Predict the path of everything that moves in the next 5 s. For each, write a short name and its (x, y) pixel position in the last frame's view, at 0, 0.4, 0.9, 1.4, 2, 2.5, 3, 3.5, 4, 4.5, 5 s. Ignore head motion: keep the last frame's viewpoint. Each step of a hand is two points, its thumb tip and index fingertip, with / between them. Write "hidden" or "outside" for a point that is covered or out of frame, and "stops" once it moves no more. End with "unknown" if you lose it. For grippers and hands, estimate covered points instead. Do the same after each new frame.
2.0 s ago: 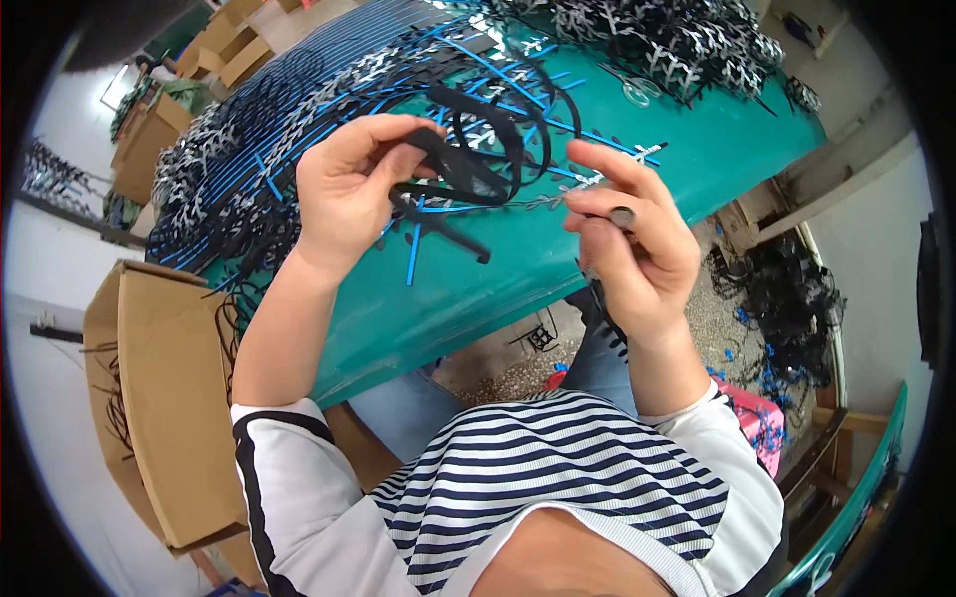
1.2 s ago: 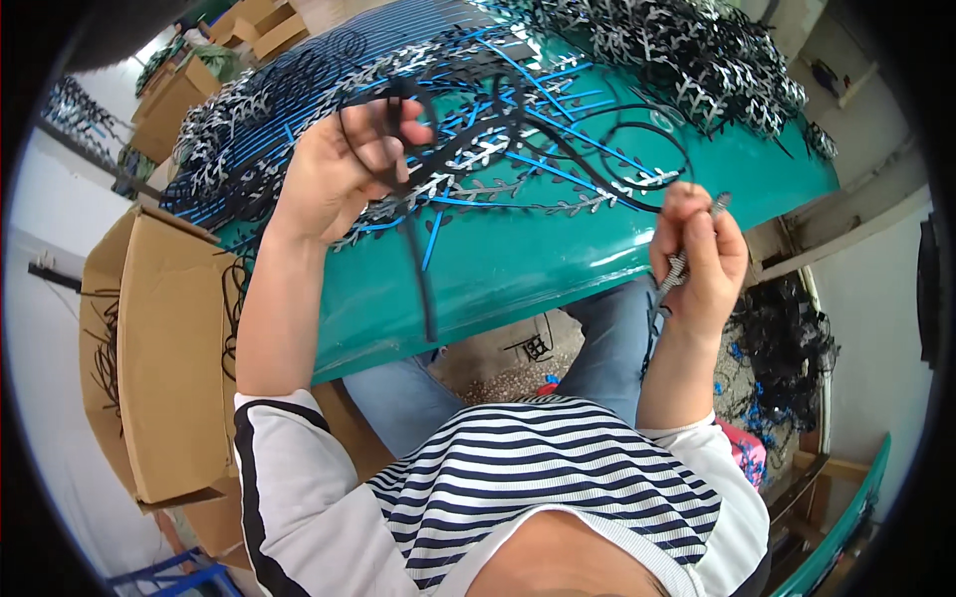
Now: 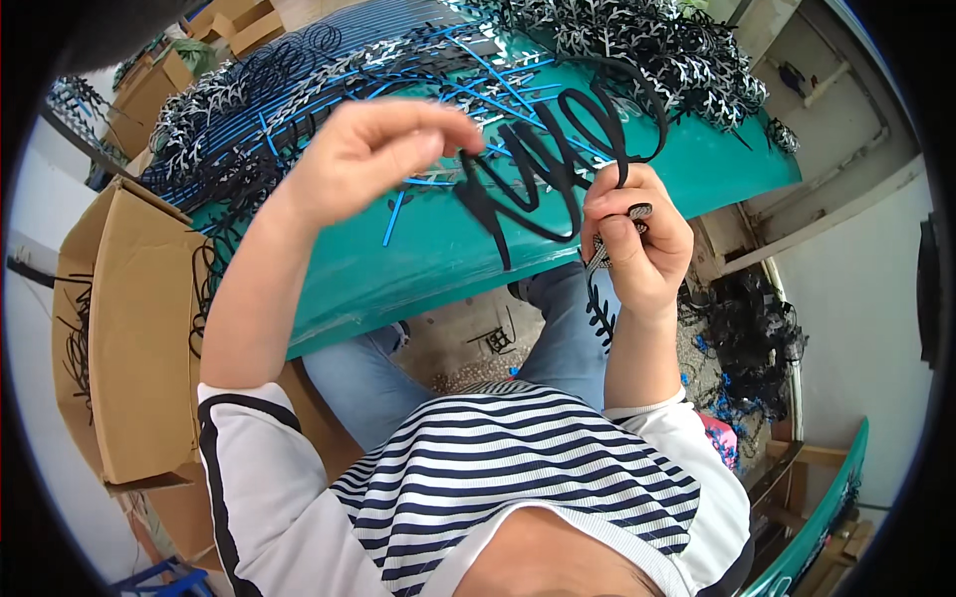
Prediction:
silver and black leaf-shaped trim strip: (597, 266) (590, 281) (626, 255) (720, 271) (653, 266) (623, 221) (614, 192) (557, 173) (577, 184) (564, 176) (577, 203)
black spiral strip: (515, 187) (501, 225) (409, 106) (368, 76) (329, 50) (353, 9) (369, 6) (383, 15) stops
black spiral strip: (605, 122) (584, 138) (561, 136) (728, 165) (652, 158) (608, 138) (607, 131) (548, 104) (495, 73) (512, 77) (546, 118)
left hand: (448, 153)/(488, 107) (485, 185)/(508, 167) (299, 79)/(320, 86) (207, 61)/(213, 60) (309, 60)/(313, 50) (333, 13)/(338, 10) (352, 10)/(349, 11) (491, 92)/(523, 71) (457, 44)/(469, 33) (483, 44)/(491, 45) (497, 66)/(508, 70)
right hand: (611, 217)/(594, 206) (605, 233)/(587, 216) (649, 196)/(635, 189) (760, 199)/(751, 194) (684, 197)/(672, 194) (641, 169)/(630, 170) (631, 153)/(627, 165) (552, 144)/(544, 137) (579, 159)/(567, 150) (559, 151)/(552, 133) (572, 162)/(566, 143)

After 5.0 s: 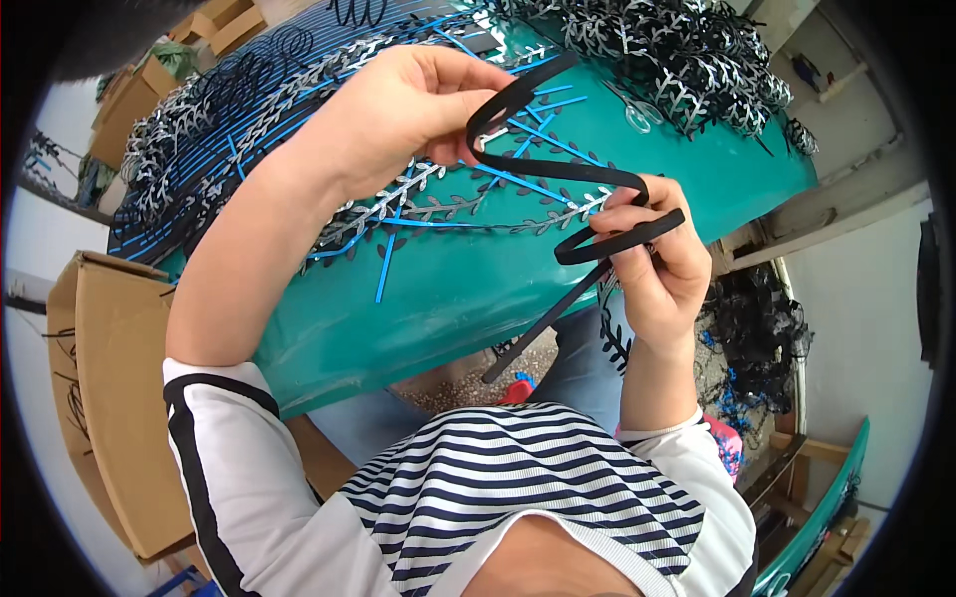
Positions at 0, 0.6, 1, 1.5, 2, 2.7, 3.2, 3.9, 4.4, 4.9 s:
silver and black leaf-shaped trim strip: (608, 306) (600, 307) (610, 299) (602, 266) (598, 275) (640, 263) (670, 308) (689, 541) (659, 488) (700, 377)
black spiral strip: (575, 187) (613, 196) (605, 185) (609, 161) (599, 166) (314, 4) hidden hidden hidden hidden
left hand: (507, 109)/(521, 110) (542, 197)/(544, 180) (520, 141)/(507, 139) (495, 130)/(516, 97) (529, 129)/(528, 102) (298, 5)/(296, 10) unknown
right hand: (605, 246)/(600, 223) (604, 234)/(592, 226) (616, 247)/(595, 237) (616, 207)/(590, 200) (611, 219)/(584, 211) (676, 208)/(653, 194) (740, 249)/(707, 216) (743, 538)/(756, 496) (702, 469)/(709, 437) (695, 383)/(686, 371)

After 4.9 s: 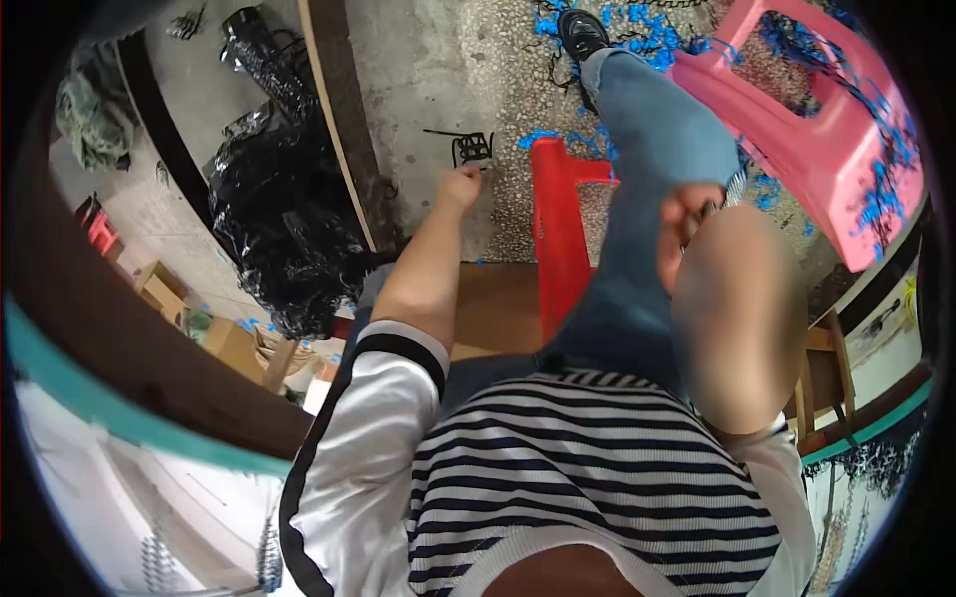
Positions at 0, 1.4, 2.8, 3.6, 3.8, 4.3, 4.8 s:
silver and black leaf-shaped trim strip: (735, 187) hidden outside (389, 589) (407, 570) (386, 592) outside
black spiral strip: (471, 148) (474, 353) (338, 529) (344, 541) (337, 546) (356, 537) (337, 531)
black spiral strip: (475, 148) (506, 360) (336, 559) (320, 557) (321, 562) (298, 540) hidden
left hand: (475, 180)/(476, 172) (454, 397)/(472, 385) (332, 520)/(337, 511) (347, 546)/(342, 544) (353, 550)/(350, 554) (342, 543)/(340, 543) (313, 531)/(315, 527)
right hand: (721, 222)/(685, 189) (581, 543)/(557, 534) outside outside (368, 565)/(363, 564) (327, 591)/(322, 580) unknown

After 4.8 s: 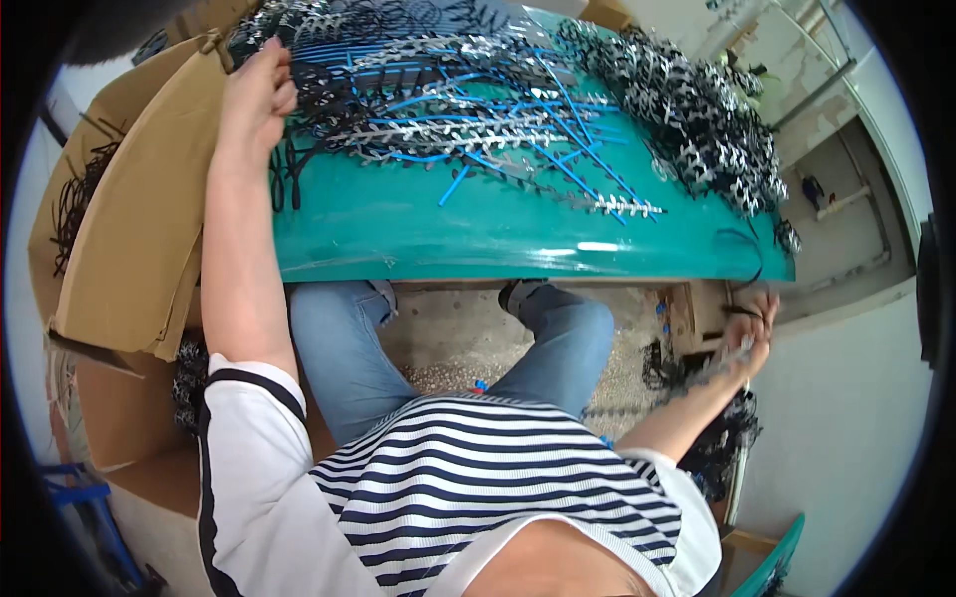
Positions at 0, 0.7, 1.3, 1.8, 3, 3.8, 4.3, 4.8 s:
silver and black leaf-shaped trim strip: (710, 370) (645, 343) (635, 289) (610, 269) (660, 289) (685, 304) (672, 304) (636, 306)
black spiral strip: (431, 178) (438, 139) (501, 153) (560, 144) outside (407, 10) hidden hidden
black spiral strip: (742, 276) (630, 271) (627, 214) (600, 214) outside (415, 11) hidden hidden
left hand: (276, 48)/(284, 61) (422, 117)/(436, 126) (478, 128)/(487, 120) (551, 183)/(553, 155) outside outside outside (310, 179)/(300, 166)
right hand: (772, 311)/(768, 296) (669, 271)/(658, 264) (668, 234)/(655, 220) (620, 240)/(609, 227) (678, 249)/(668, 240) (710, 265)/(705, 256) (700, 254)/(691, 243) (668, 260)/(657, 243)

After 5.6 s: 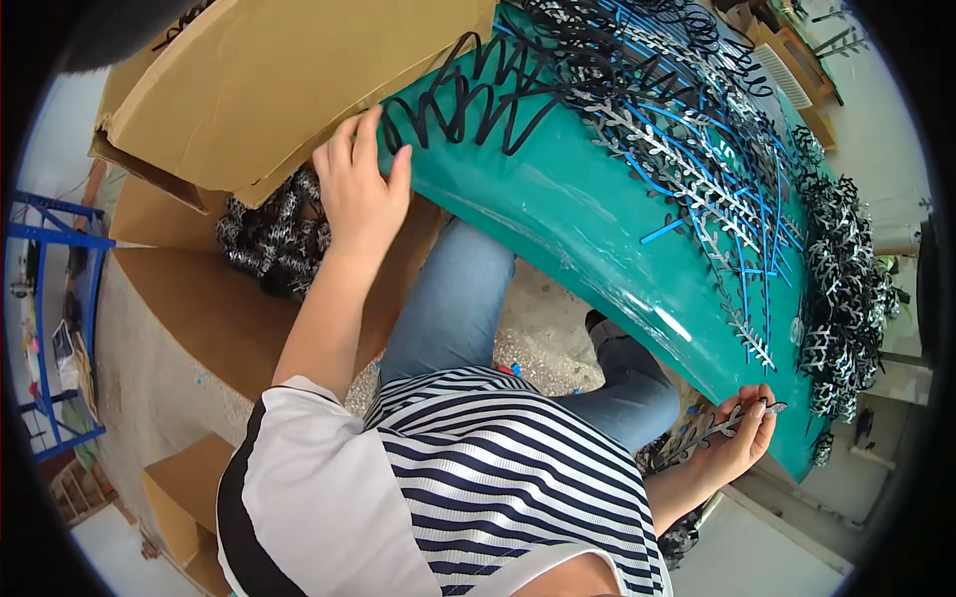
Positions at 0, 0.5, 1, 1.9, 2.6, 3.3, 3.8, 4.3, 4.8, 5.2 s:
silver and black leaf-shaped trim strip: (710, 430) (704, 430) (700, 427) (670, 383) (681, 390) (723, 460) (731, 456) (729, 468) (705, 480) (699, 486)
black spiral strip: (436, 116) (390, 171) (424, 173) (379, 126) (674, 204) (761, 220) (767, 353) (781, 350) (694, 377) (695, 314)
black spiral strip: (466, 113) (400, 192) (444, 190) (408, 128) (666, 276) (774, 337) (767, 365) (770, 376) (743, 375) (763, 406)
left hand: (404, 151)/(388, 117) (382, 155)/(358, 126) (413, 146)/(390, 128) outside (515, 9)/(509, 8) (720, 165)/(734, 127) (740, 349)/(775, 311) (756, 378)/(787, 347) (639, 344)/(650, 359) (631, 277)/(654, 272)
right hand: (761, 407)/(762, 387) (756, 406)/(756, 384) (748, 399)/(747, 376) (692, 357)/(686, 337) (716, 351)/(705, 336) (789, 428)/(795, 411) (774, 432)/(777, 412) (776, 448)/(783, 427) (783, 430)/(792, 408) (777, 450)/(783, 432)

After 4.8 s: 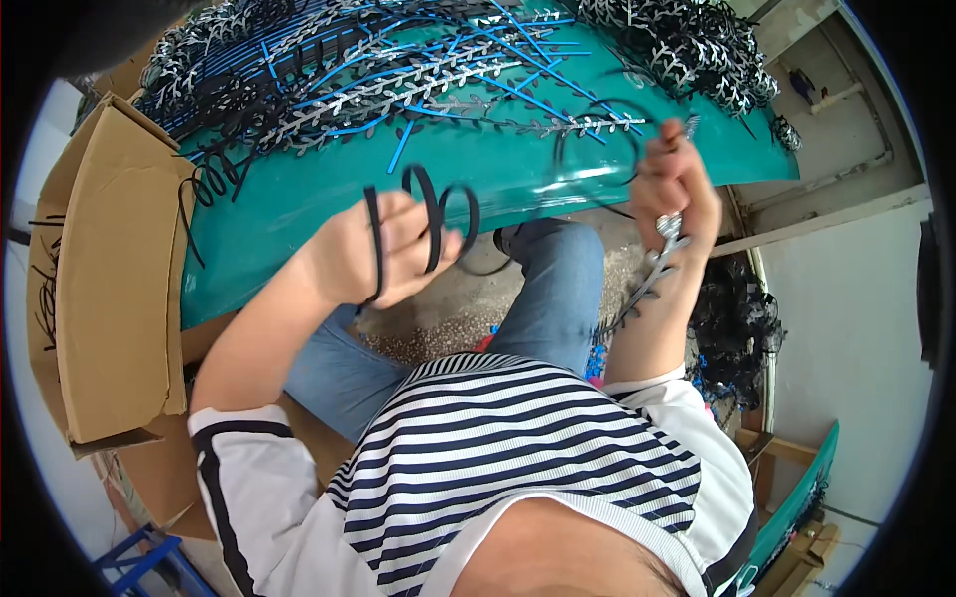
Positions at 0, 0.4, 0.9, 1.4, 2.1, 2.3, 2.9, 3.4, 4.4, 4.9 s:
silver and black leaf-shaped trim strip: (657, 269) (668, 277) (650, 267) (592, 212) (662, 196) (676, 189) (649, 164) (616, 111) (668, 194) (668, 199)
black spiral strip: (426, 224) (364, 188) (294, 213) (295, 177) outside outside outside hidden hidden hidden
black spiral strip: (600, 149) (653, 152) (629, 139) (542, 124) (654, 116) (670, 118) (651, 107) (590, 59) outside hidden
left hand: (442, 234)/(450, 237) (357, 209)/(356, 190) (266, 191)/(270, 181) (262, 135)/(269, 122) outside outside outside (533, 38)/(549, 21) outside (293, 26)/(289, 25)
right hand: (681, 147)/(666, 121) (704, 169)/(693, 149) (680, 156)/(666, 142) (597, 142)/(579, 128) (686, 141)/(676, 131) (700, 141)/(690, 132) (681, 125)/(672, 119) (629, 88)/(614, 79) (693, 153)/(684, 143) (694, 137)/(676, 124)

